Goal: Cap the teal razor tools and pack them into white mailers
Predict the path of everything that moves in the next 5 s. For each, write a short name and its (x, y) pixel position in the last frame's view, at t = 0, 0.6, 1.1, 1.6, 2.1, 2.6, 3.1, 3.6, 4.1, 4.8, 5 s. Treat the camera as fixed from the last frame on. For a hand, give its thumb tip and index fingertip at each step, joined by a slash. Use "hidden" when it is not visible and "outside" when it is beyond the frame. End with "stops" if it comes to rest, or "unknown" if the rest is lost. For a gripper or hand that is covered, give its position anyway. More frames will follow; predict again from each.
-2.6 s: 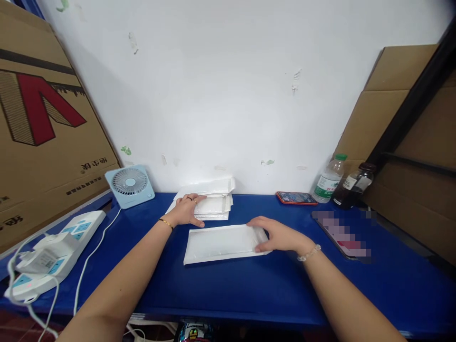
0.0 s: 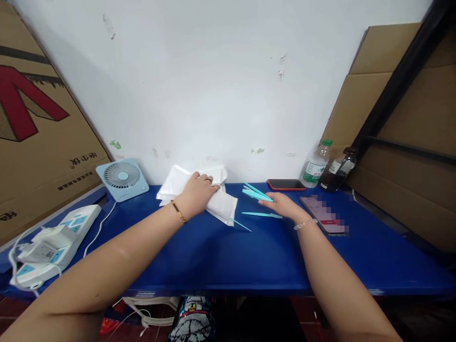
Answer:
white bubble mailer: (218, 204) (186, 207) (172, 229) (161, 230) stops
bunch of teal razors: (256, 194) (257, 202) (254, 211) (246, 217) (240, 213) (234, 214) stops
teal razor tool: (242, 226) (242, 226) (242, 226) (242, 226) (270, 215) (239, 195) (240, 200) (237, 202) (231, 194) stops
teal razor tool: hidden hidden hidden hidden hidden hidden hidden hidden (240, 211) (234, 203) (237, 199)
left hand: (203, 201)/(216, 189) (185, 215)/(196, 207) (164, 244)/(181, 219) (243, 222)/(245, 213) (240, 212)/(243, 210) (233, 202)/(235, 196) (231, 204)/(232, 208) (229, 204)/(231, 204) (234, 208)/(230, 214) (237, 209)/(232, 207) (239, 217)/(233, 219)
right hand: (258, 203)/(265, 207) (260, 211)/(267, 213) (261, 219)/(264, 216) (275, 230)/(275, 221) (265, 211)/(264, 204) (249, 191)/(252, 192) (252, 198)/(254, 199) (260, 201)/(261, 202) (254, 212)/(254, 211) (265, 201)/(264, 201) (261, 201)/(260, 202)

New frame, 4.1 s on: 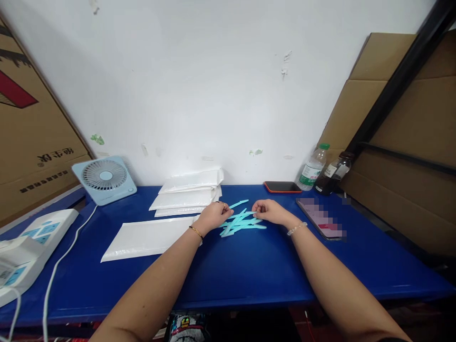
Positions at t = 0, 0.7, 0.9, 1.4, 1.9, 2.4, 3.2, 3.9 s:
teal razor tool: (241, 216) (234, 207) (238, 204) stops
teal razor tool: hidden hidden (240, 216) (229, 200) (230, 211) (240, 209) (240, 209) hidden
left hand: (233, 212)/(228, 218) (236, 213)/(230, 211) (238, 222)/(232, 223) (235, 199)/(230, 200) (225, 206)/(225, 206) (235, 219)/(233, 218) (237, 223)/(236, 221) (238, 225)/(233, 219)
right hand: (254, 216)/(254, 215) (265, 205)/(263, 204) (261, 205)/(260, 206) (244, 211)/(244, 216) (263, 204)/(262, 203) (248, 216)/(250, 217) (256, 222)/(258, 219) (258, 211)/(255, 210)

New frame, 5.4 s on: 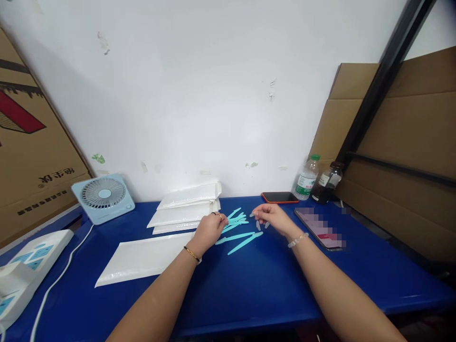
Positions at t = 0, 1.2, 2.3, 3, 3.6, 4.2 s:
teal razor tool: (242, 244) (242, 244) (230, 209) (217, 212) (224, 224) (223, 224)
left hand: (227, 221)/(226, 227) (229, 228)/(229, 233) (236, 222)/(233, 224) (222, 219)/(227, 210) (230, 230)/(233, 229) (222, 225)/(224, 224)
right hand: (255, 214)/(254, 216) (262, 228)/(262, 229) (238, 227)/(241, 230) (255, 213)/(255, 217) (257, 209)/(254, 209) (257, 211)/(251, 210)

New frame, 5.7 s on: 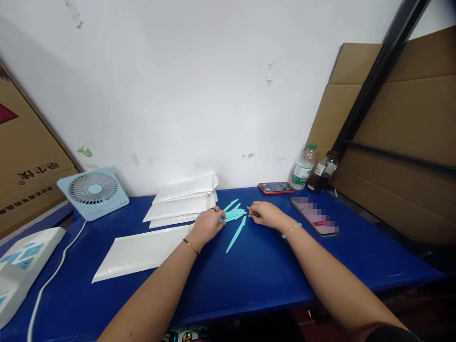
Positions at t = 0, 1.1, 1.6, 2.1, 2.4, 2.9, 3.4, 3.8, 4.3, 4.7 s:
teal razor tool: (229, 219) (233, 219) (240, 231) stops
left hand: (224, 223)/(225, 220) (228, 220)/(228, 225) (225, 223)/(225, 223) (220, 222)/(223, 225) (219, 222)/(222, 226) (219, 222)/(221, 226) (226, 223)/(227, 227) (224, 220)/(225, 218) (221, 211)/(223, 214) (224, 213)/(218, 222)
right hand: (255, 217)/(253, 219) (247, 216)/(244, 218) (266, 212)/(261, 212) (259, 216)/(258, 216) (256, 216)/(255, 216) (255, 215)/(252, 217) (253, 217)/(249, 219) (270, 217)/(262, 214) (257, 209)/(256, 210) (253, 203)/(251, 203)

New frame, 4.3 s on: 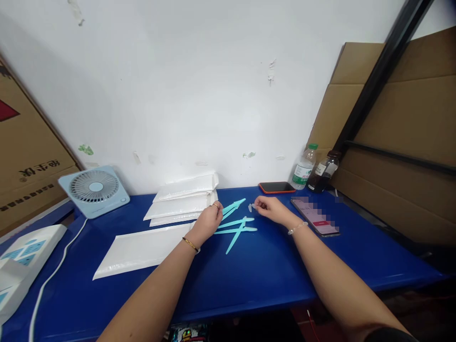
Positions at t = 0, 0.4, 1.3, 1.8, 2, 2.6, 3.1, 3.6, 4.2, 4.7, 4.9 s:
left hand: (221, 210)/(223, 213) (224, 212)/(218, 221) (224, 214)/(221, 218) (225, 218)/(224, 215) (223, 219)/(222, 217) (221, 219)/(221, 221) (221, 217)/(223, 210) (221, 216)/(223, 206) (225, 218)/(226, 210) (224, 217)/(223, 218) (221, 215)/(221, 218)
right hand: (257, 209)/(255, 210) (253, 202)/(250, 202) (249, 206)/(245, 204) (260, 205)/(256, 205) (261, 206)/(259, 204) (258, 203)/(257, 205) (253, 206)/(253, 204) (250, 209)/(250, 207) (251, 210)/(249, 208) (262, 210)/(260, 210) (260, 210)/(259, 211)

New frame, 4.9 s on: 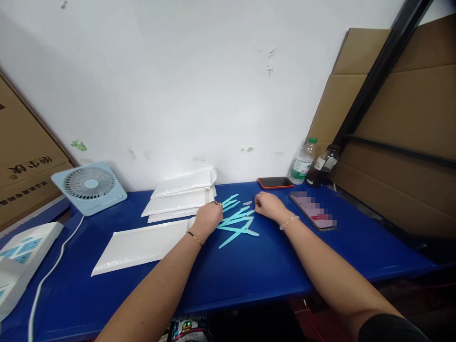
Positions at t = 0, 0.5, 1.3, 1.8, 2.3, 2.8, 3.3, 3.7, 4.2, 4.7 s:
clear razor cap: hidden hidden hidden hidden hidden hidden hidden (263, 200) (261, 203) (253, 196)
left hand: (219, 211)/(219, 214) (224, 207)/(224, 215) (230, 213)/(229, 222) (220, 211)/(219, 212) (221, 207)/(221, 211) (218, 205)/(219, 209) (220, 206)/(222, 211) (223, 209)/(225, 209) (219, 210)/(219, 214) (219, 207)/(219, 210)
right hand: (259, 205)/(258, 206) (254, 196)/(251, 193) (243, 211)/(241, 209) (251, 204)/(249, 205) (253, 195)/(251, 193) (250, 200)/(249, 198) (245, 204)/(243, 202) (260, 193)/(257, 193) (263, 203)/(262, 202) (255, 193)/(257, 192)

